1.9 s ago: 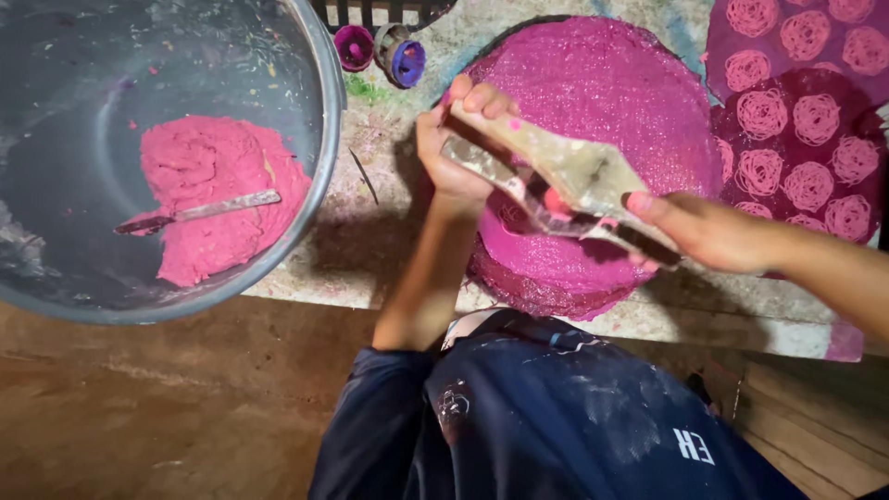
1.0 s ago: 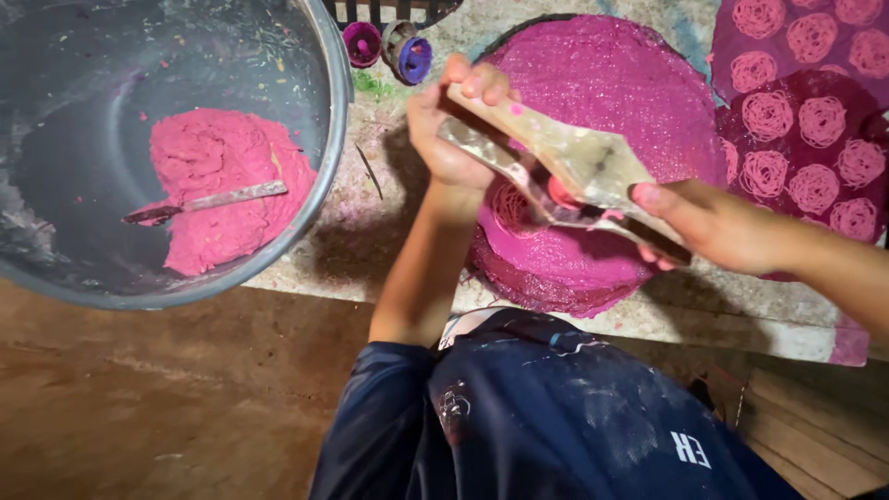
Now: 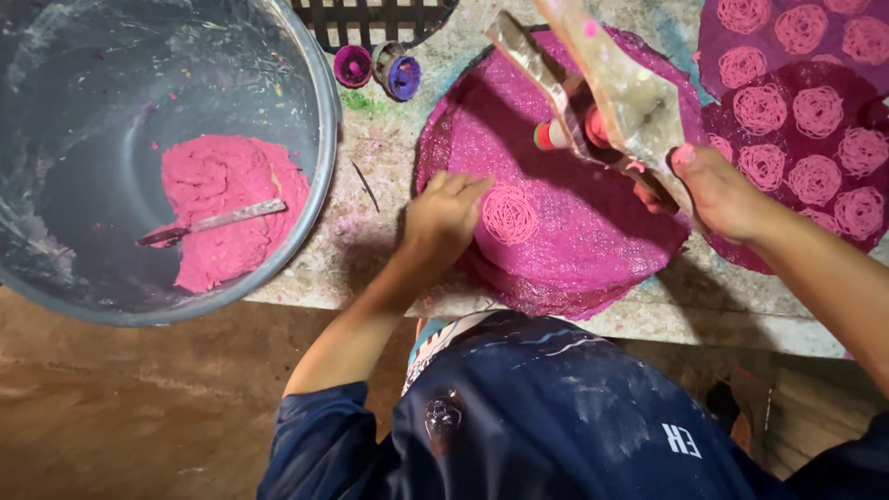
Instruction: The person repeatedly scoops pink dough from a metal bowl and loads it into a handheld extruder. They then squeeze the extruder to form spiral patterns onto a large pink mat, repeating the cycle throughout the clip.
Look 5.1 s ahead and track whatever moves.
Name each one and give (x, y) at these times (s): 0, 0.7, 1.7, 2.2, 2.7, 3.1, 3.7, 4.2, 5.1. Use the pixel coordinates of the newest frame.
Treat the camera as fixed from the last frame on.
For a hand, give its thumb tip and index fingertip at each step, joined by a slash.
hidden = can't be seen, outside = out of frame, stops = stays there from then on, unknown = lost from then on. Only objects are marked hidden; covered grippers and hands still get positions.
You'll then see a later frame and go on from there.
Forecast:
wooden extruder plunger half: (632, 108) (657, 124) (560, 115) (521, 106) (524, 92) (538, 88) (531, 78) (648, 77) (512, 134)
wooden extruder barrel half with nozzle: (581, 132) (600, 141) (536, 159) (511, 143) (511, 131) (521, 131) (507, 112) (598, 101) (497, 175)
large round pink mesh mat: (563, 169) (568, 167) (567, 183) (567, 183) (567, 183) (567, 183) (567, 183) (570, 200) (561, 172)
left hand: (477, 202)/(492, 178) (511, 209)/(528, 202) (385, 45)/(433, 56) (370, 50)/(404, 65) (366, 26)/(404, 39) (379, 25)/(416, 35) (473, 149)/(485, 126) (443, 141)/(451, 122) (383, 79)/(411, 90)
right hand: (678, 146)/(641, 176) (712, 173)/(650, 189) (617, 134)/(622, 192) (570, 125)/(583, 154) (578, 110)/(596, 149) (585, 105)/(603, 147) (579, 109)/(588, 142) (690, 124)/(645, 155) (564, 152)/(577, 192)

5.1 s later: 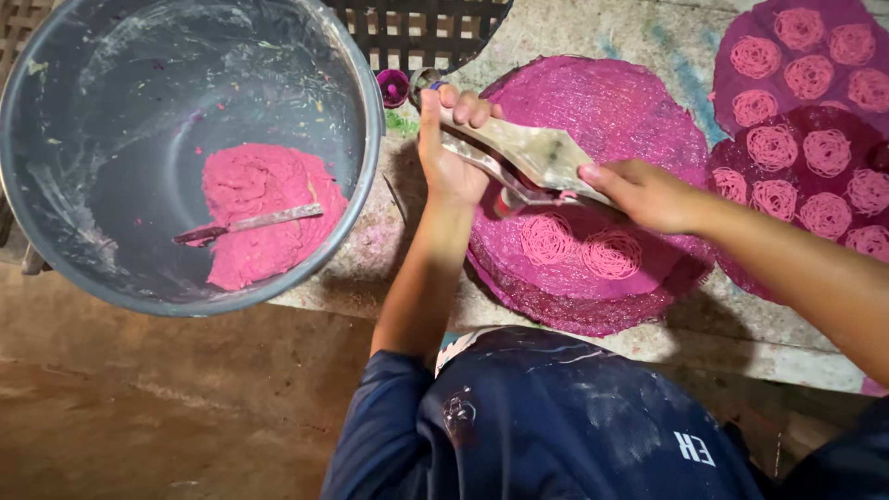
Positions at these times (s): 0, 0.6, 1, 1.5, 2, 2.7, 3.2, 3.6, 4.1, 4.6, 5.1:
wooden extruder plunger half: (539, 153) (517, 149) (526, 142) (540, 128) (535, 125) (439, 437) (377, 427) (88, 193) outside outside (67, 237)
wooden extruder barrel half with nozzle: (522, 190) (502, 180) (511, 171) (525, 156) (516, 150) (352, 416) (100, 399) (86, 349) (31, 397) (17, 372) (89, 368)
flat wooden spatula stick: (250, 224) (250, 224) (250, 224) (250, 224) (250, 224) (250, 224) (250, 224) (250, 224) (253, 245) (273, 329) (242, 261)
left hand: (425, 98)/(448, 109) (416, 91)/(429, 107) (427, 77)/(439, 97) (440, 64)/(453, 78) (463, 140)/(470, 138) (418, 451)/(458, 361) (169, 408)/(193, 367) (167, 347)/(160, 316) (91, 351)/outside (71, 331)/outside (123, 334)/(3, 305)
right hand: (587, 172)/(598, 212) (562, 168)/(565, 180) (571, 158)/(576, 174) (585, 144)/(588, 154) (582, 152)/(586, 172) (490, 396)/(470, 315) (431, 388)/(406, 338) (232, 219)/(160, 198) (281, 265)/(279, 248) (308, 339)/(272, 332) (272, 253)/(271, 255)

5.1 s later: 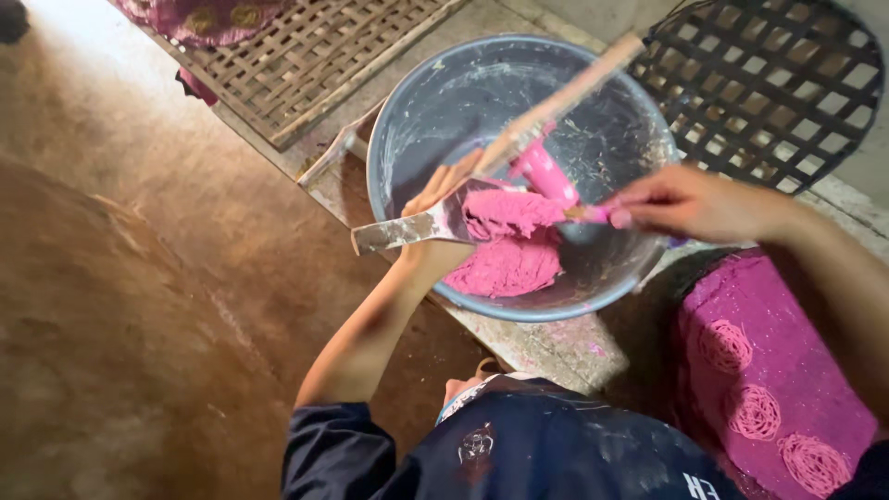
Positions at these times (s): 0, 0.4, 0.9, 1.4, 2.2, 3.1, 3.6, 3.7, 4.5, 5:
wooden extruder plunger half: (528, 139) (533, 156) (525, 141) (456, 90) (550, 140) (550, 148) (446, 95) (418, 90) (450, 68) (483, 103)
wooden extruder barrel half with nozzle: (465, 215) (469, 218) (468, 204) (434, 177) (487, 200) (487, 203) (430, 167) (405, 153) (426, 162) (431, 188)
flat wooden spatula stick: (576, 212) (550, 220) (547, 205) (535, 219) (534, 166) (606, 210) (485, 215) (497, 220) (537, 123) (552, 147)
left hand: (491, 209)/(472, 154) (507, 231)/(490, 192) (497, 202)/(484, 159) (450, 179)/(421, 122) (527, 208)/(523, 169) (509, 221)/(500, 162) (446, 171)/(410, 132) (420, 172)/(390, 133) (445, 194)/(453, 158) (456, 206)/(447, 164)
right hand: (616, 215)/(599, 219) (571, 223)/(564, 214) (588, 218)/(582, 213) (552, 243)/(537, 212) (572, 179)/(563, 178) (540, 226)/(537, 213) (508, 241)/(495, 212) (532, 238)/(518, 208) (562, 146)/(550, 122) (599, 159)/(568, 159)

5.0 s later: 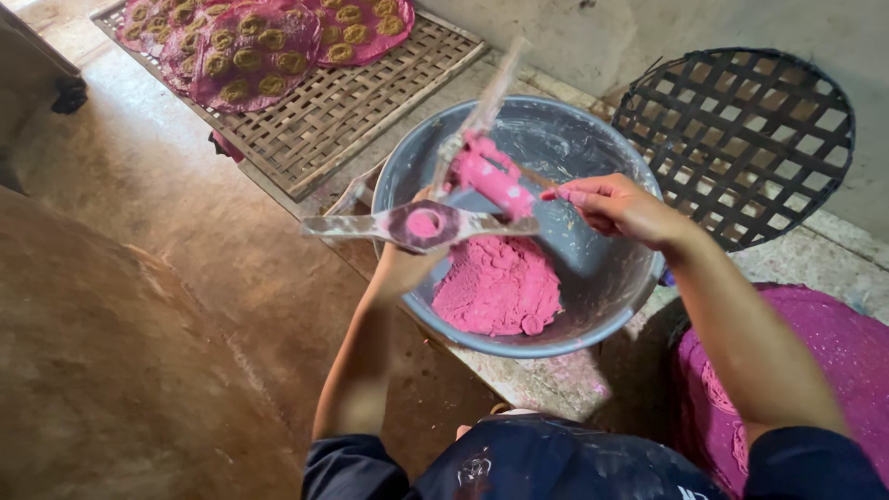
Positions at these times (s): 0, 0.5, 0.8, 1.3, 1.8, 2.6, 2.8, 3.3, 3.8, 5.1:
wooden extruder plunger half: (469, 147) (434, 148) (378, 157) (742, 304) outside outside outside (864, 355) (837, 317) (862, 297)
wooden extruder barrel half with nozzle: (424, 225) (440, 220) (386, 237) (587, 332) (809, 411) outside outside (776, 361) (783, 328) (817, 308)
flat wooden spatula stick: (542, 185) (511, 202) (494, 254) (513, 232) stops
large round pink mesh mat: (799, 389) (799, 389) (799, 389) (799, 389) (799, 389) (834, 369) (823, 367) (868, 342) stops
left hand: (448, 241)/(439, 202) (466, 231)/(401, 167) (418, 246)/(384, 212) (613, 365)/(624, 325) (801, 440)/(829, 414) (714, 298)/(696, 263) (689, 337)/(663, 293) (725, 226)/(812, 209) (725, 217)/(746, 212) (759, 193)/(788, 195)
right hand: (578, 194)/(550, 195) (530, 215)/(531, 209) (518, 251)/(499, 229) (754, 325)/(757, 229) outside outside outside outside/(819, 454) (878, 371)/(849, 419) outside/(884, 394)

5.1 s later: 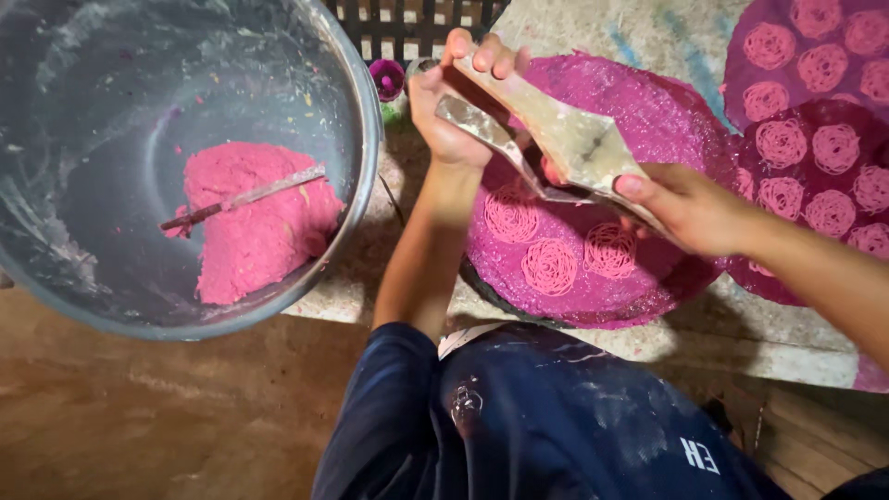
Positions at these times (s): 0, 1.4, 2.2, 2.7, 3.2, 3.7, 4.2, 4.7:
wooden extruder plunger half: (576, 146) (543, 112) (545, 89) (556, 77) (587, 55) (627, 140) (609, 133) (618, 128)
wooden extruder barrel half with nozzle: (546, 178) (520, 150) (522, 126) (533, 112) (558, 89) (601, 174) (588, 163) (596, 160)
large round pink mesh mat: (600, 187) (600, 187) (600, 187) (600, 187) (589, 209) (585, 187) stops
left hand: (431, 68)/(460, 59) (404, 38)/(440, 49) (406, 9)/(443, 19) (425, 16)/(480, 2) (485, 147)/(489, 124) (496, 43)/(527, 71) (482, 35)/(512, 66) (486, 32)/(515, 62)
right hand: (629, 179)/(627, 217) (588, 139)/(590, 182) (592, 115)/(598, 157) (601, 108)/(610, 138) (630, 99)/(625, 131) (669, 165)/(667, 208) (650, 158)/(649, 189) (662, 152)/(660, 182)

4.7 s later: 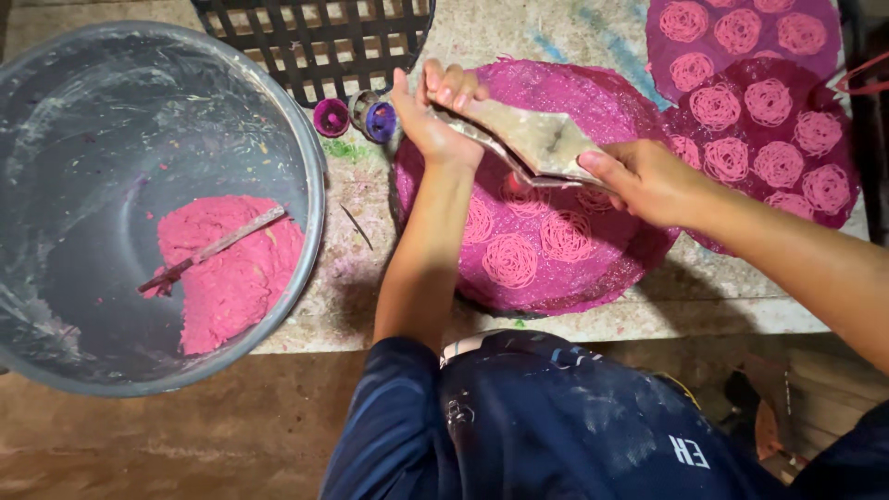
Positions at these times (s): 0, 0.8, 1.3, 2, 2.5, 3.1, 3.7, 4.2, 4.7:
wooden extruder plunger half: (542, 140) (559, 113) (487, 167) (361, 450) outside outside outside (74, 311) (16, 315)
wooden extruder barrel half with nozzle: (528, 174) (544, 146) (450, 210) (152, 446) outside (6, 485) outside (90, 411) (63, 422)
flat wooden spatula stick: (215, 249) (215, 249) (215, 249) (215, 249) (215, 249) (181, 273) (208, 403) (137, 296) (63, 390)
left hand: (398, 71)/(431, 94) (505, 150)/(516, 135) (499, 223)/(514, 168) (297, 412)/(275, 361) (66, 440)/(5, 427) (39, 429)/outside outside (124, 390)/(42, 368) (89, 400)/(49, 377)
right hand: (586, 157)/(597, 183) (607, 139)/(624, 165) (562, 237)/(564, 191) (439, 420)/(436, 358) (139, 263)/(84, 251) (252, 303)/(254, 290) (231, 404)/(200, 396) (166, 306)/(165, 288) (114, 374)/(88, 365)

